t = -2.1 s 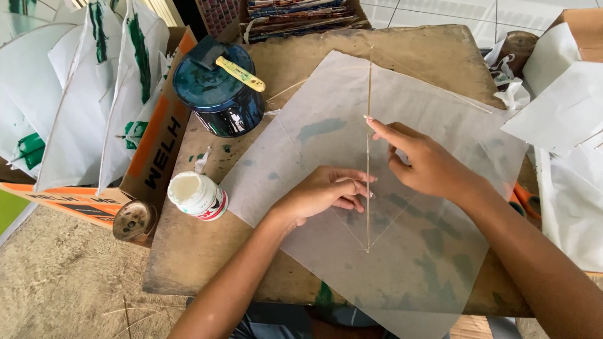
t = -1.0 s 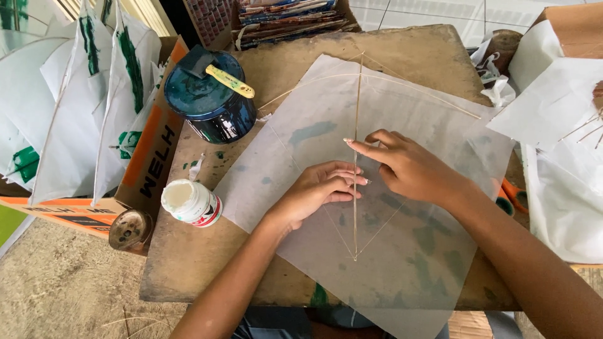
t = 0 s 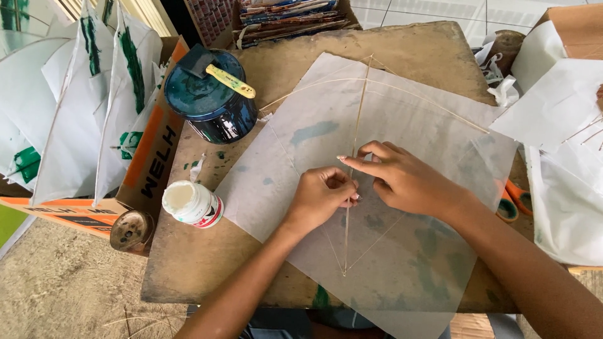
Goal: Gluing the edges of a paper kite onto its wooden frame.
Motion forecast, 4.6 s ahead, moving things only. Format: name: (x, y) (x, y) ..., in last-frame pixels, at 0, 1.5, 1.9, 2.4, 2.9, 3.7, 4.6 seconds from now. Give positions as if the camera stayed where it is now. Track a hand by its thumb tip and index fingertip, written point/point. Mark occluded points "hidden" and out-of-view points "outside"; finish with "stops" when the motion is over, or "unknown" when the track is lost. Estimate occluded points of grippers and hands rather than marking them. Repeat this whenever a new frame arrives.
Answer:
thin bamboo kite frame with string: (352, 164) (352, 164) (352, 163) (351, 165) (354, 166) (361, 173) (363, 187)
left hand: (356, 190)/(356, 189) (355, 188)/(354, 190) (353, 187)/(356, 188) (352, 187)/(355, 188) (353, 190)/(356, 191) (360, 193)/(360, 199) (362, 208)/(363, 214)
right hand: (381, 178)/(342, 160) (390, 159)/(353, 143) (388, 162)/(353, 149) (394, 157)/(359, 144) (405, 143)/(375, 121) (399, 150)/(366, 128) (399, 168)/(368, 145)

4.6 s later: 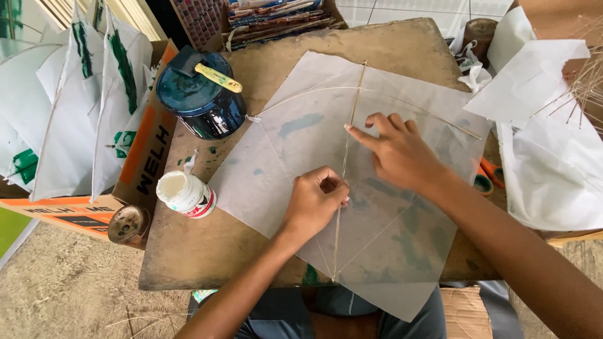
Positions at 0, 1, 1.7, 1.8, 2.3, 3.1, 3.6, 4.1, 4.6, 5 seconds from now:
thin bamboo kite frame with string: (345, 168) (342, 170) (343, 168) (341, 169) (341, 167) (344, 167) (357, 172) stops
left hand: (345, 187)/(346, 193) (342, 189)/(344, 195) (343, 190)/(346, 195) (342, 188)/(343, 193) (341, 187)/(343, 192) (343, 186)/(344, 189) (367, 190)/(355, 197) (325, 122)/(341, 140) (358, 138)/(356, 139) (360, 143)/(363, 145)
right hand: (379, 150)/(349, 130) (379, 145)/(351, 126) (379, 143)/(350, 126) (375, 157)/(344, 138) (385, 159)/(357, 138) (383, 157)/(347, 137) (392, 156)/(358, 118) (393, 145)/(362, 115) (389, 140)/(362, 117) (383, 144)/(359, 123)

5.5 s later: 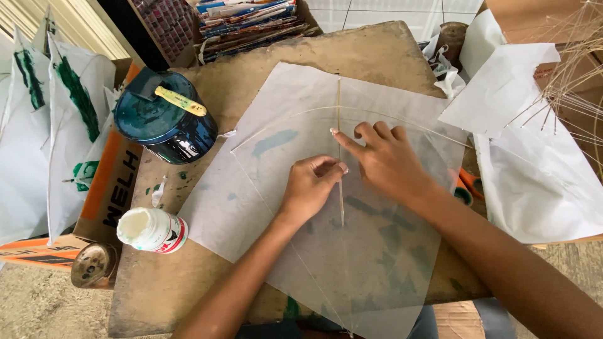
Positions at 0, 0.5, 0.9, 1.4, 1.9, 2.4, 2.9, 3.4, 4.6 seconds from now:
thin bamboo kite frame with string: (341, 193) (342, 195) (327, 185) (326, 190) stops
white glue jar with red label: (154, 231) (154, 231) (154, 231) (154, 231) (154, 231) (154, 231) (158, 239) (178, 254) (183, 254)
left hand: (344, 166)/(345, 166) (344, 169)/(344, 168) (333, 160)/(336, 158) (335, 150)/(323, 144) (266, 138)/(266, 134) (96, 208)/(106, 191) (124, 216)/(149, 200) (159, 236)/(167, 218) (170, 237)/(175, 222)
right hand: (366, 153)/(338, 136) (368, 150)/(340, 137) (366, 156)/(332, 143) (375, 145)/(346, 108) (328, 161)/(301, 130) (176, 249)/(149, 214) (168, 272)/(155, 252) (208, 292)/(196, 269) (224, 283)/(211, 264)

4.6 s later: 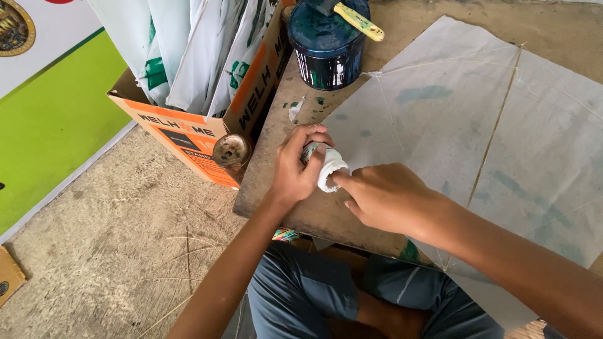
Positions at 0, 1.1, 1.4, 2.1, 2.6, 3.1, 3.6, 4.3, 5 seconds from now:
thin bamboo kite frame with string: (487, 153) (487, 153) (487, 153) (487, 153) (487, 153) (487, 153) (487, 153) (487, 153) (462, 160)
white glue jar with red label: (323, 164) (323, 162) (320, 160) (317, 159) (317, 160) (318, 161) (287, 139) stops
left hand: (319, 144)/(326, 133) (312, 140)/(320, 124) (307, 137)/(316, 122) (306, 137)/(313, 121) (304, 135)/(312, 120) (306, 138)/(311, 122) (249, 119)/(261, 103) (422, 106)/(424, 87) (496, 104)/(485, 102)
right hand: (355, 202)/(341, 183) (352, 201)/(336, 181) (347, 197)/(333, 178) (343, 194)/(335, 178) (343, 191)/(335, 178) (347, 197)/(338, 177) (343, 188)/(324, 148) (482, 158)/(471, 112) (531, 124)/(513, 88)

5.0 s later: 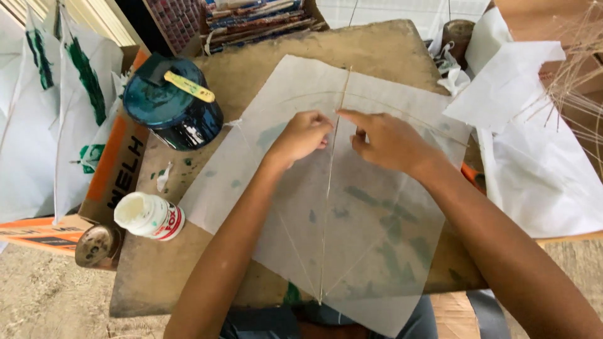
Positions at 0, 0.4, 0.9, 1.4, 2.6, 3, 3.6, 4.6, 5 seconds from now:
left hand: (334, 126)/(332, 124) (340, 137)/(341, 134) (338, 133)/(341, 133) (341, 135)/(338, 139) (335, 135)/(337, 137) (335, 131)/(336, 132) (334, 129)/(335, 129) (333, 130)/(334, 132) (332, 131)/(333, 135)
right hand: (360, 139)/(338, 113) (356, 142)/(334, 109) (355, 142)/(336, 108) (357, 138)/(335, 115) (370, 115)/(347, 96) (361, 140)/(335, 118) (349, 131)/(341, 123) (342, 116)/(343, 104) (339, 93)/(344, 90)

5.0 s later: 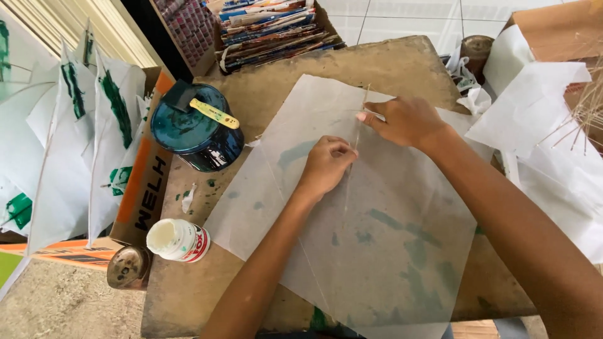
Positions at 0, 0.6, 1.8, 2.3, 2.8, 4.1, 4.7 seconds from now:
thin bamboo kite frame with string: (347, 193) (369, 209) (371, 226) (383, 229) (373, 226) (379, 215) (377, 216)
left hand: (357, 152)/(356, 156) (368, 142)/(365, 162) (345, 144)/(339, 152) (352, 148)/(345, 153) (348, 144)/(341, 149) (360, 147)/(353, 151) (356, 147)/(351, 150)
right hand: (362, 114)/(366, 109) (369, 133)/(354, 122) (368, 167)/(354, 136) (366, 143)/(354, 135) (369, 143)/(353, 138) (386, 135)/(367, 139) (381, 136)/(370, 134)

